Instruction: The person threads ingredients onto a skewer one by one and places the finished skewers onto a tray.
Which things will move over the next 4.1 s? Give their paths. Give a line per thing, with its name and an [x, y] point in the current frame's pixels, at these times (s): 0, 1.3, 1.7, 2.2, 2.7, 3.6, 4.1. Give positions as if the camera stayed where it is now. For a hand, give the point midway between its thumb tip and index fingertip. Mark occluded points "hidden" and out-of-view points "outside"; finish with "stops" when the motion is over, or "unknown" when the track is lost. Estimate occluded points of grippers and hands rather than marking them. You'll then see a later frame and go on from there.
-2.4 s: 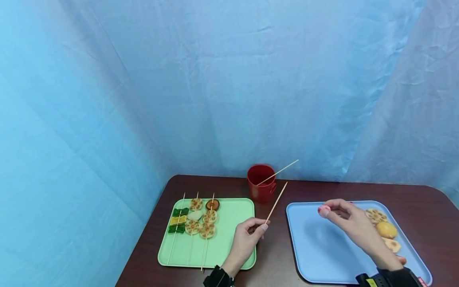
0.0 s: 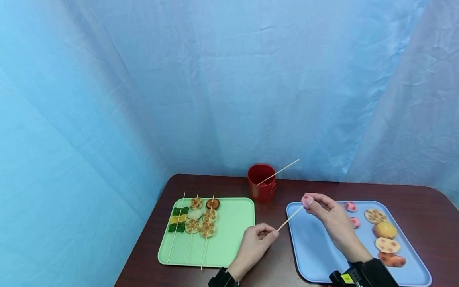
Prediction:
wooden skewer: [278, 230] [287, 220] [286, 220] [285, 221] [282, 222] [276, 222] [275, 222]
pink meatball: [308, 201] [292, 212] [289, 214] [288, 217] [285, 217] [279, 218] [278, 218]
left hand: [279, 233] [288, 225] [288, 225] [287, 225] [283, 225] [277, 226] [276, 227]
right hand: [307, 196] [291, 209] [287, 210] [286, 213] [311, 204] [353, 208] [355, 212]

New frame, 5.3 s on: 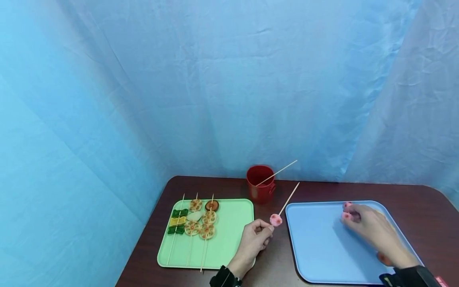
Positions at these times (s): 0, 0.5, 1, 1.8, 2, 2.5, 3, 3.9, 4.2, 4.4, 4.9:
wooden skewer: [273, 224] [274, 226] [277, 229] [280, 235] [280, 235] [281, 235] [281, 234] stops
pink meatball: [275, 220] [276, 222] [280, 225] [284, 232] [284, 232] [284, 231] [284, 230] [285, 227] [286, 228] [287, 225] [287, 224]
pink meatball: [347, 217] [334, 212] [324, 205] [319, 195] [319, 195] [315, 197] [309, 201] [300, 208] [300, 209] [294, 214] [295, 213]
left hand: [275, 229] [275, 230] [278, 233] [281, 240] [281, 240] [281, 240] [282, 239] [284, 236] stops
right hand: [345, 214] [331, 211] [320, 200] [318, 191] [318, 191] [314, 192] [309, 196] [298, 204] [297, 207] [293, 212] [292, 210]

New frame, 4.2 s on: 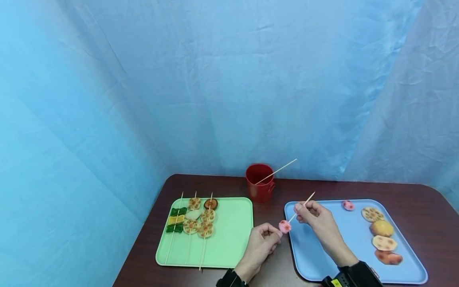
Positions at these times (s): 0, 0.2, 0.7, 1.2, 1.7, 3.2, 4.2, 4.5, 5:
pink meatball: [299, 208] [294, 213] [295, 212] [288, 213] [285, 212] [283, 213] [285, 214] [286, 215] [289, 218]
pink meatball: [348, 206] [348, 206] [348, 206] [348, 206] [348, 206] [348, 205] [334, 206] [325, 208] [321, 202]
left hand: [283, 235] [285, 232] [283, 234] [278, 233] [276, 233] [273, 233] [275, 234] [276, 235] [277, 238]
right hand: [296, 206] [292, 211] [291, 209] [315, 199] [340, 190] [349, 201] [331, 203] [322, 203] [320, 195]

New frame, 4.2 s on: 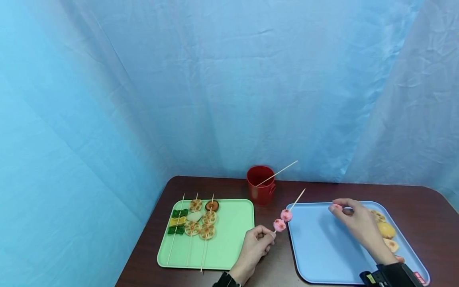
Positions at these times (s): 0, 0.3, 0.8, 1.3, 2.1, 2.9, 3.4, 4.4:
wooden skewer: [275, 231] [276, 232] [278, 235] [280, 238] [281, 238] [281, 235] [281, 235] [257, 232]
pink meatball: [280, 225] [279, 226] [282, 229] [285, 232] [286, 233] [286, 230] [287, 229] [262, 224]
pink meatball: [286, 215] [287, 216] [290, 220] [293, 223] [295, 224] [295, 221] [296, 220] [270, 214]
pink meatball: [335, 208] [326, 209] [322, 204] [323, 198] [320, 195] [307, 205] [303, 211] [276, 205]
left hand: [276, 235] [277, 236] [278, 239] [281, 243] [282, 243] [282, 240] [283, 240] [260, 234]
right hand: [332, 205] [323, 204] [321, 197] [324, 192] [322, 191] [306, 200] [301, 205] [321, 201]

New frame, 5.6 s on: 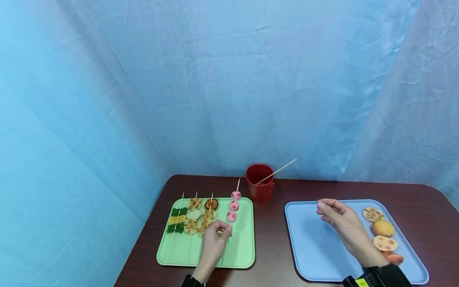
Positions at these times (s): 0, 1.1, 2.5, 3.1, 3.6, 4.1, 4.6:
wooden skewer: [230, 226] [220, 231] stops
wooden skewer: [276, 171] [276, 171] [276, 171] [275, 174] [295, 173] [293, 183] [280, 195]
pink meatball: [232, 216] [221, 226] stops
pink meatball: [235, 206] [223, 217] stops
pink meatball: [236, 195] [224, 208] stops
left hand: [233, 228] [223, 238] [264, 209] [262, 209] [265, 208] [278, 199] [286, 198]
right hand: [319, 201] [317, 201] [294, 168] [292, 165] [317, 174] [323, 197] [309, 211]

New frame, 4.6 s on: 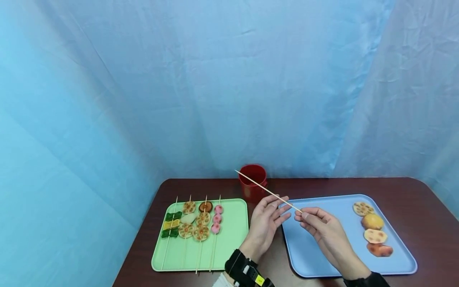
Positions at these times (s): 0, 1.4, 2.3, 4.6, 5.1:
wooden skewer: [273, 195] [263, 197] [261, 202] [263, 206] [265, 207]
orange-brown chicken wing: [380, 250] [380, 250] [380, 250] [386, 235] [352, 208]
left hand: [279, 197] [269, 208] [261, 214] [262, 218] [262, 220]
right hand: [301, 209] [337, 212] unknown

